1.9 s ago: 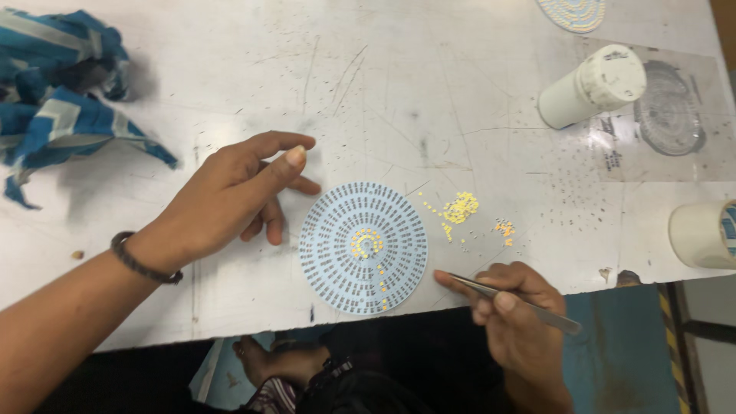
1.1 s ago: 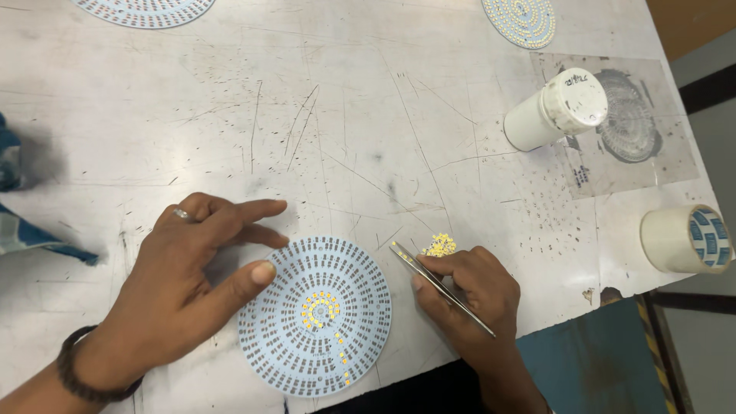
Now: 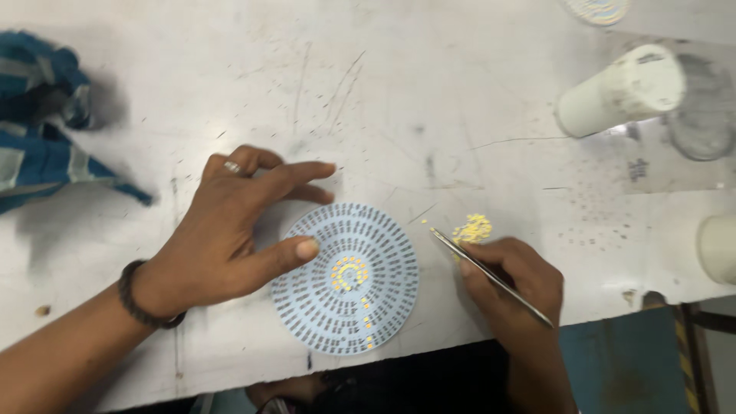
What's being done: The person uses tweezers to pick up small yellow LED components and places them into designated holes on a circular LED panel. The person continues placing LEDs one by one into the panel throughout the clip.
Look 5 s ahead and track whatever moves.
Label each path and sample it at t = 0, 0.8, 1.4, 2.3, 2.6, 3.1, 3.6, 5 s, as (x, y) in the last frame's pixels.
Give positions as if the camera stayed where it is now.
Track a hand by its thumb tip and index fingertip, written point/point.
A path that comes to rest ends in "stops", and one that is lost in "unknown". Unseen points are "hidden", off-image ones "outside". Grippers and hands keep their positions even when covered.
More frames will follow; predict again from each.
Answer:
metal tweezers: (492, 277) (486, 271) (478, 339) (481, 313) (486, 283) (490, 291) (442, 329) (495, 273)
right hand: (464, 261)/(470, 243) (456, 259)/(462, 239) (441, 320)/(446, 307) (450, 288)/(459, 274) (460, 264)/(471, 250) (462, 270)/(470, 253) (413, 319)/(413, 296) (471, 259)/(477, 245)

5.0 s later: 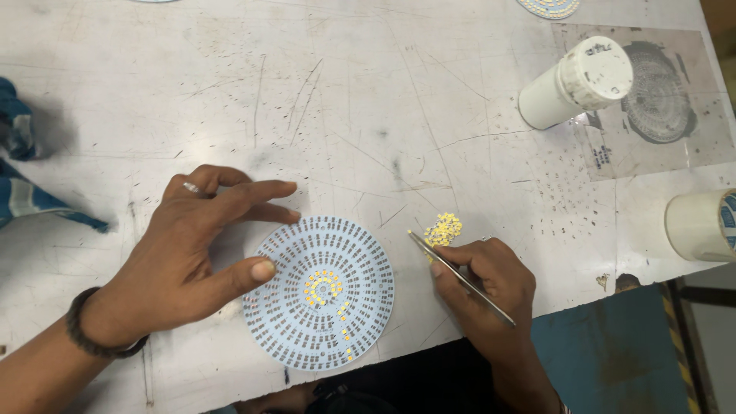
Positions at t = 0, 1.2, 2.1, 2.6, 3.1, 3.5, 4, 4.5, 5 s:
metal tweezers: (462, 278) (431, 309) (416, 290) (429, 319) (420, 334) (403, 354) (400, 352) (459, 318) (463, 289)
left hand: (278, 274)/(290, 190) (274, 265)/(284, 187) (256, 259)/(261, 188) (270, 280)/(273, 203) (262, 291)/(271, 206) (265, 291)/(273, 205) stops
right hand: (438, 266)/(443, 252) (399, 310)/(394, 292) (390, 294)/(390, 281) (400, 307)/(405, 292) (391, 324)/(392, 309) (374, 337)/(383, 323) (372, 332)/(380, 321) (427, 300)/(433, 286) (441, 272)/(452, 261)

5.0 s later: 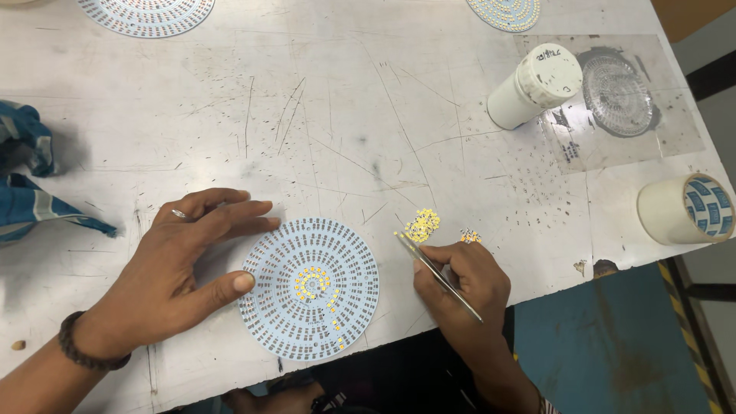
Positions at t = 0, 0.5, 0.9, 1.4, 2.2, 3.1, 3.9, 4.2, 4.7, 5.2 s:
metal tweezers: (439, 277) (439, 275) (447, 293) (413, 304) (451, 273) (443, 276) (408, 294) (405, 294) (470, 276) (454, 279)
left hand: (257, 284)/(266, 207) (260, 286)/(266, 208) (261, 275)/(272, 204) (274, 276)/(283, 204) (267, 279)/(281, 208) stops
right hand: (419, 263)/(429, 252) (417, 261)/(427, 250) (417, 283)/(418, 268) (389, 309)/(383, 292) (428, 261)/(432, 247) (418, 270)/(419, 254) (385, 303)/(378, 287) (383, 302)/(377, 287) (442, 266)/(444, 256) (428, 273)/(430, 258)

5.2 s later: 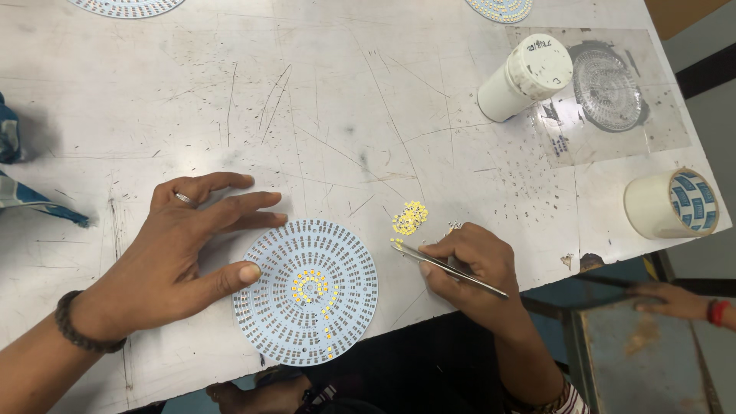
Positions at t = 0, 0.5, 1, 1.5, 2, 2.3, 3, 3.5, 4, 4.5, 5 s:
metal tweezers: (452, 270) (449, 277) (406, 275) (402, 270) (411, 261) (413, 256) (493, 306) (479, 294) (482, 289) (422, 290) (416, 286)
round pale blue LED panel: (305, 292) (305, 292) (305, 292) (305, 292) (305, 292) (305, 292) (305, 292) (305, 292) (318, 289) (318, 305) (320, 305)
left hand: (260, 278)/(273, 201) (260, 275)/(274, 200) (263, 277)/(273, 198) (263, 276)/(274, 200) (261, 278)/(273, 202) (262, 277)/(273, 201) (262, 272)/(275, 195) (260, 273)/(270, 194) (268, 270)/(281, 195) (286, 286)/(300, 216) (288, 292)/(301, 219)
right hand: (426, 264)/(427, 249) (419, 277)/(418, 260) (389, 287)/(377, 274) (379, 288)/(369, 274) (388, 277)/(380, 258) (389, 267)/(385, 251) (465, 298)/(460, 284) (455, 279)/(458, 270) (455, 278)/(455, 264) (402, 307)/(394, 293) (395, 303)/(382, 289)

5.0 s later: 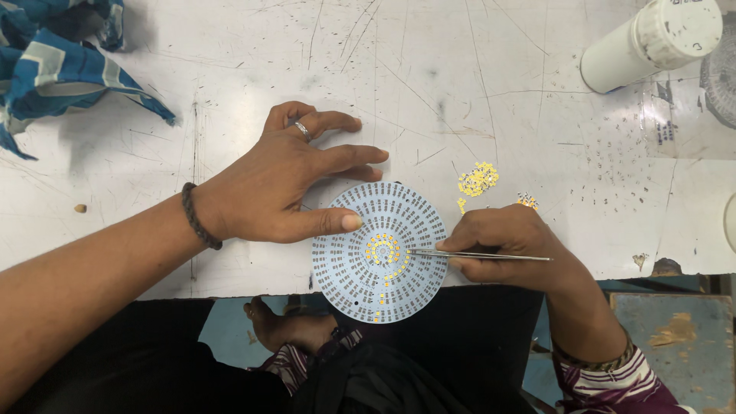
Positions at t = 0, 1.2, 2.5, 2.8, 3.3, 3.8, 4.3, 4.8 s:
metal tweezers: (481, 255) (561, 243) (461, 198) (338, 52) (263, 40) (267, 55) stops
round pale blue LED panel: (379, 252) (387, 223) (392, 219) stops
left hand: (358, 228)/(377, 160) (275, 117)/(315, 119) (555, 262)/(528, 199) (369, 78)/(386, 117) (291, 52)/(310, 90) (284, 64)/(298, 96) stops
right hand: (455, 267)/(442, 251) (558, 236)/(536, 228) (416, 259)/(437, 241) (533, 212)/(538, 199) (490, 229)/(498, 221) (531, 222)/(528, 220) (525, 233)/(532, 228) (540, 214)/(536, 203)

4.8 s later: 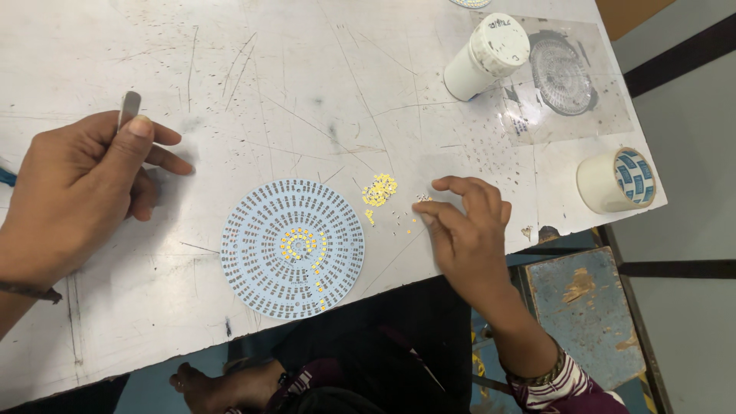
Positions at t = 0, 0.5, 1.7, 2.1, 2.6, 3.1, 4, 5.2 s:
right hand: (423, 216)/(418, 207) (433, 232)/(402, 211) (394, 235)/(386, 231) (399, 224)/(394, 217) (395, 237)/(396, 215) (394, 229)/(383, 219) (396, 224)/(400, 211) (417, 218)/(426, 198)

